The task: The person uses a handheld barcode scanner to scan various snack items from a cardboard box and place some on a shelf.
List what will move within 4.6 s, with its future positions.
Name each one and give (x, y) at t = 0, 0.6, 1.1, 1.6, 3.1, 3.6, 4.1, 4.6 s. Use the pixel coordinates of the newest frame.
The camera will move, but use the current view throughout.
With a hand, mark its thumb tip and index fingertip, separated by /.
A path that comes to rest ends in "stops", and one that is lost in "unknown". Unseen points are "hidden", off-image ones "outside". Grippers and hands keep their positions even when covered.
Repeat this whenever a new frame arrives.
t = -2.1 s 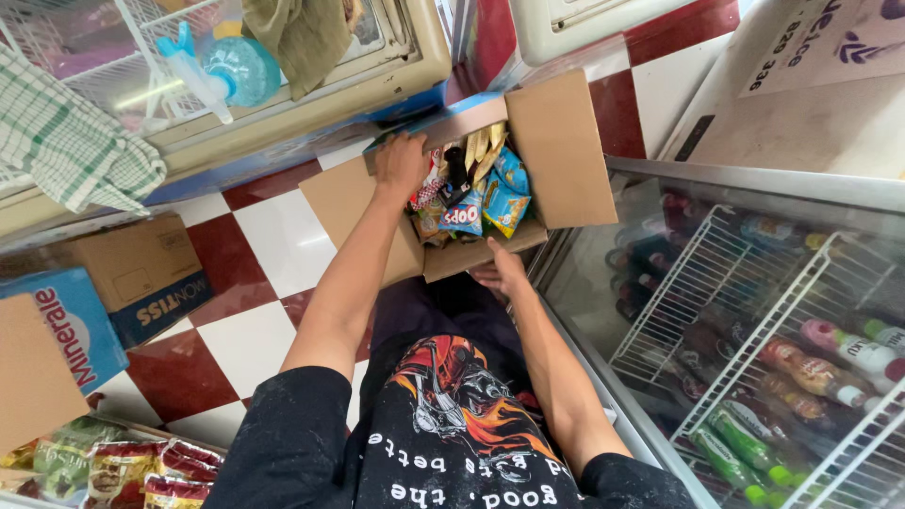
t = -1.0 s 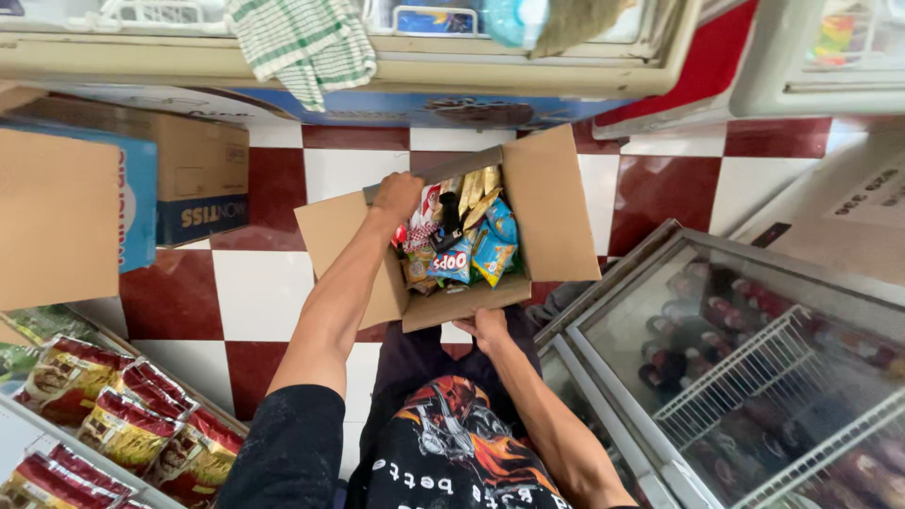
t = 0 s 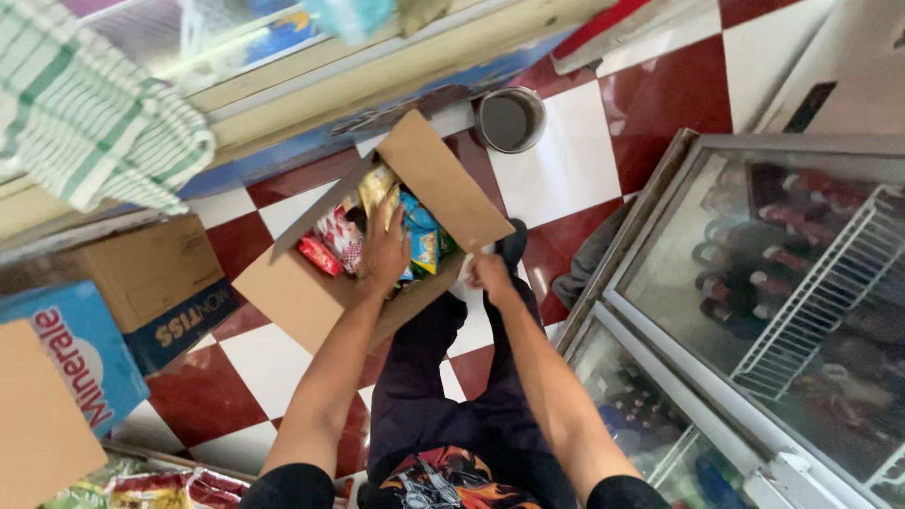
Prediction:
open cardboard box of snacks: (371, 238) (383, 179) (390, 176) (392, 174) (412, 228) (424, 226) (520, 178) (644, 107)
small round metal pot: (509, 120) (509, 120) (541, 95) (528, 123) (527, 160) (527, 160) hidden hidden
left hand: (408, 240)/(398, 206) (510, 178)/(507, 155) (518, 174)/(516, 149) (519, 164)/(519, 140) (370, 197)/(369, 197) (362, 189)/(364, 190) (482, 117)/(480, 115) (646, 19)/(639, 21)
right hand: (473, 244)/(468, 268) (535, 147)/(531, 151) (533, 130)/(530, 134) (525, 159)/(525, 164) (442, 280)/(439, 272) (475, 297)/(466, 286) (581, 270)/(567, 264) (690, 201)/(676, 203)

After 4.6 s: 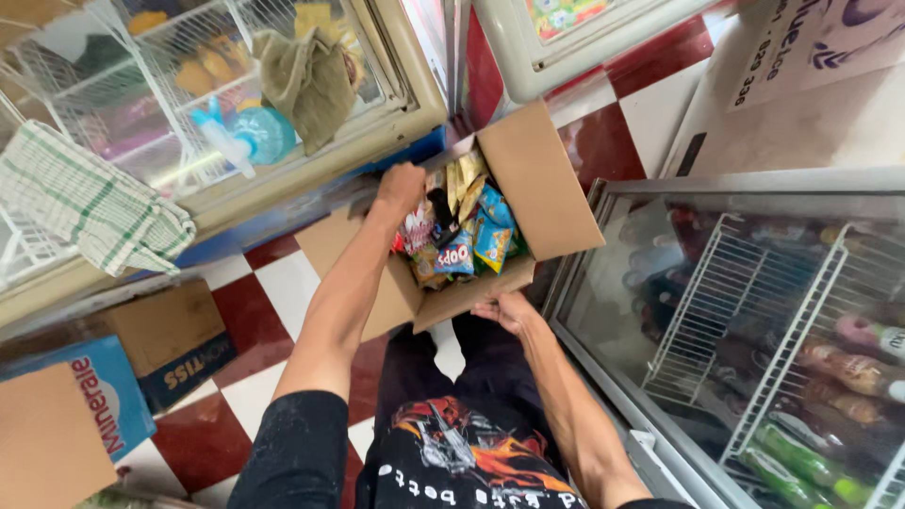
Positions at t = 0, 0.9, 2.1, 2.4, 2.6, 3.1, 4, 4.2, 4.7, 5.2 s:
open cardboard box of snacks: (452, 226) (443, 205) stops
black handheld barcode scanner: (441, 212) (441, 212) (411, 207) (421, 177) (465, 145) (577, 17) (505, 59) (493, 110) (465, 189) (430, 229)
red Twister snack pack: (248, 334) (248, 334) (404, 217) (424, 199) (450, 190) (515, 134) (466, 176) (420, 206) stops
left hand: (417, 184)/(415, 184) (487, 299)/(485, 294) (406, 235)/(401, 234) (421, 225)/(421, 225) (444, 223)/(448, 224) (494, 178)/(497, 180) (472, 193)/(456, 193) (429, 223)/(417, 225) stops
right hand: (488, 290)/(484, 291) (496, 235)/(502, 247) (469, 209)/(472, 195) (497, 221)/(476, 207) (522, 218)/(494, 201) (536, 126)/(547, 119) (508, 135)/(507, 119) (502, 144)/(500, 135) (496, 197)/(510, 191) (486, 217)/(494, 205)

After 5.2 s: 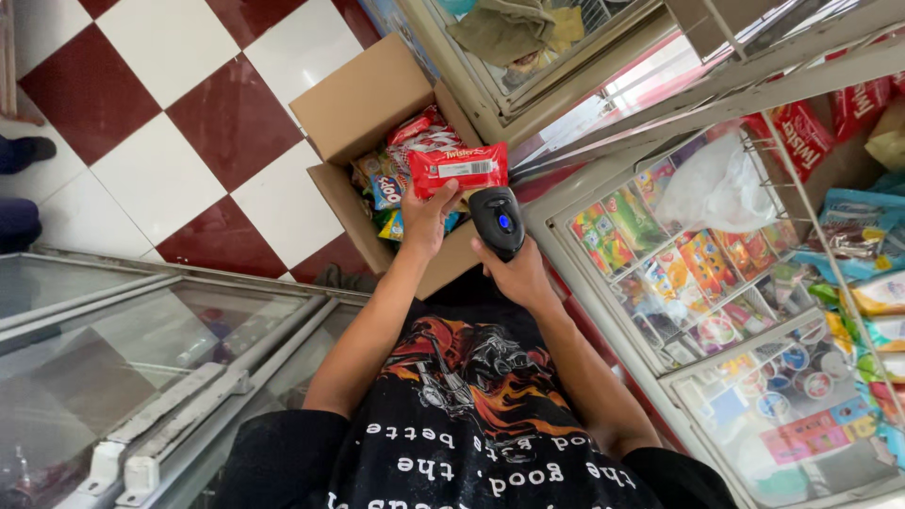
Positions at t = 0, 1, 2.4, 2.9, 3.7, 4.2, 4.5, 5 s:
black handheld barcode scanner: (498, 222) (701, 250) outside (854, 236) (458, 229) (463, 219) stops
red Twister snack pack: (458, 170) (584, 218) (886, 96) (810, 137) stops
red Twister snack pack: (412, 129) (412, 129) (412, 129) (412, 129) (412, 129) (412, 129) (412, 129) (391, 164)
left hand: (451, 184)/(442, 170) (595, 243)/(612, 221) (891, 140)/outside (796, 203)/(869, 167) (411, 256)/(400, 242) (425, 235)/(407, 216) (399, 191)/(381, 173) (375, 174)/(368, 172)
right hand: (473, 245)/(484, 248) (656, 251)/(671, 235) outside (824, 233)/outside (450, 246)/(466, 233) (452, 236)/(457, 229) (457, 236)/(467, 238) (451, 235)/(463, 226)

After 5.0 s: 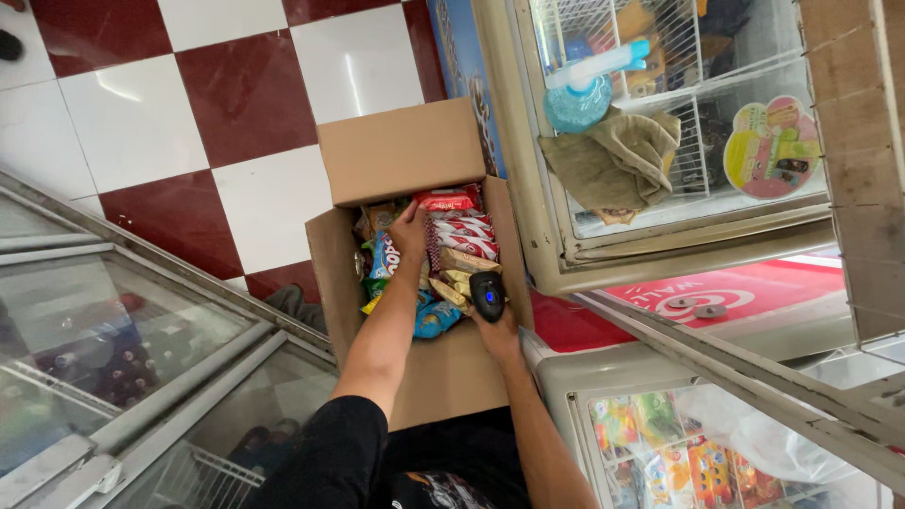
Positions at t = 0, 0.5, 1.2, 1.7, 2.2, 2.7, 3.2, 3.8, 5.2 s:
black handheld barcode scanner: (488, 296) (519, 304) (611, 419) (675, 468) (596, 484) outside outside outside outside
red Twister snack pack: (447, 202) (460, 266) outside outside outside outside outside outside outside
left hand: (424, 203)/(417, 194) (411, 230)/(411, 224) (538, 397)/(541, 364) outside/(577, 481) (546, 468)/(592, 414) (550, 467)/(609, 438) (567, 483)/(607, 437) outside outside
right hand: (471, 309)/(486, 303) (488, 311)/(494, 318) (549, 407)/(578, 393) (613, 446)/(651, 439) (568, 507)/(591, 488) outside outside outside outside

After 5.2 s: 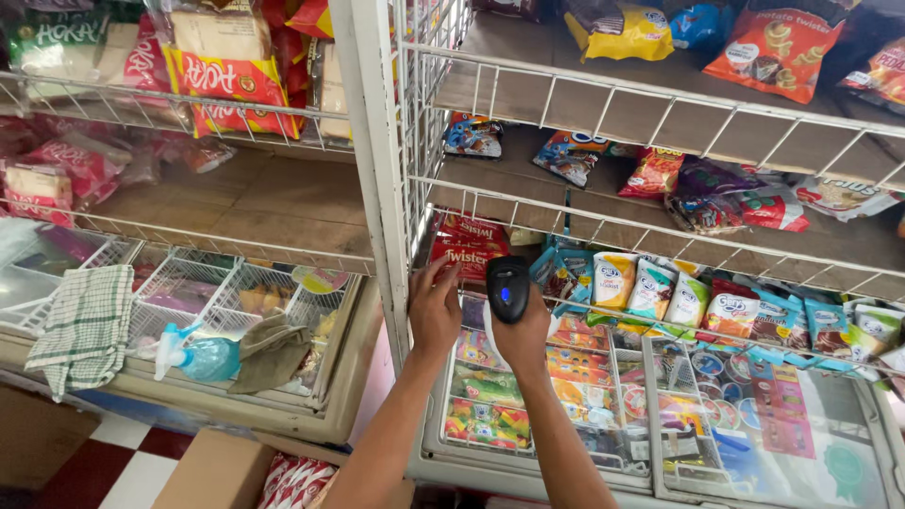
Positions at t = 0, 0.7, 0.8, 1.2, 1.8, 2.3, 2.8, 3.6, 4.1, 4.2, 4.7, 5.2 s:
black handheld barcode scanner: (508, 288) (496, 289) (499, 286) (518, 283) (498, 304) (427, 447) outside outside outside outside (349, 485) (387, 438)
red Twister snack pack: (467, 259) (466, 259) (466, 259) (471, 266) (470, 269) (461, 312) stops
cream-yellow Twister snack pack: hidden hidden hidden hidden hidden hidden outside outside outside outside outside (274, 463)
left hand: (453, 280)/(458, 263) (469, 298)/(454, 270) (470, 299)/(456, 270) (472, 295)/(471, 244) (464, 299)/(461, 268) (406, 460)/(405, 457) outside outside outside outside outside/(294, 501) (337, 499)/(320, 449)
right hand: (494, 293)/(512, 279) (488, 298)/(502, 288) (493, 298)/(505, 284) (502, 291)/(517, 282) (491, 310)/(505, 282) (419, 465)/(420, 446) outside outside outside outside outside (360, 479)/(368, 457)

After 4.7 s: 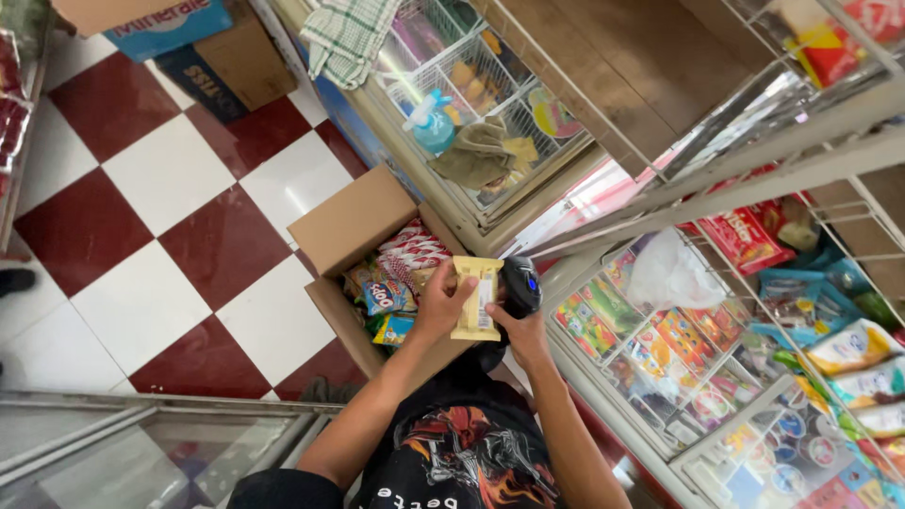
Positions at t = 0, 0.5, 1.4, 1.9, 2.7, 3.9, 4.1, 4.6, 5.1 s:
black handheld barcode scanner: (519, 287) (596, 294) (631, 303) (573, 326) (622, 318) (802, 423) (779, 413) (823, 430) (883, 335)
cream-yellow Twister snack pack: (477, 298) (554, 289) (597, 296) (578, 262) (619, 288) (806, 388) (834, 387) outside outside
left hand: (474, 280)/(471, 265) (542, 320)/(547, 268) (555, 291)/(557, 249) (540, 258)/(547, 240) (561, 282)/(573, 239) (723, 331)/(726, 295) (768, 344)/(766, 285) (876, 347)/outside (841, 302)/(892, 281)
right hand: (487, 308)/(497, 296) (554, 308)/(567, 294) (594, 307)/(604, 292) (556, 351)/(569, 328) (597, 335)/(602, 333) (752, 394)/(774, 388) (733, 395)/(753, 390) (804, 402)/(869, 403) (842, 338)/outside

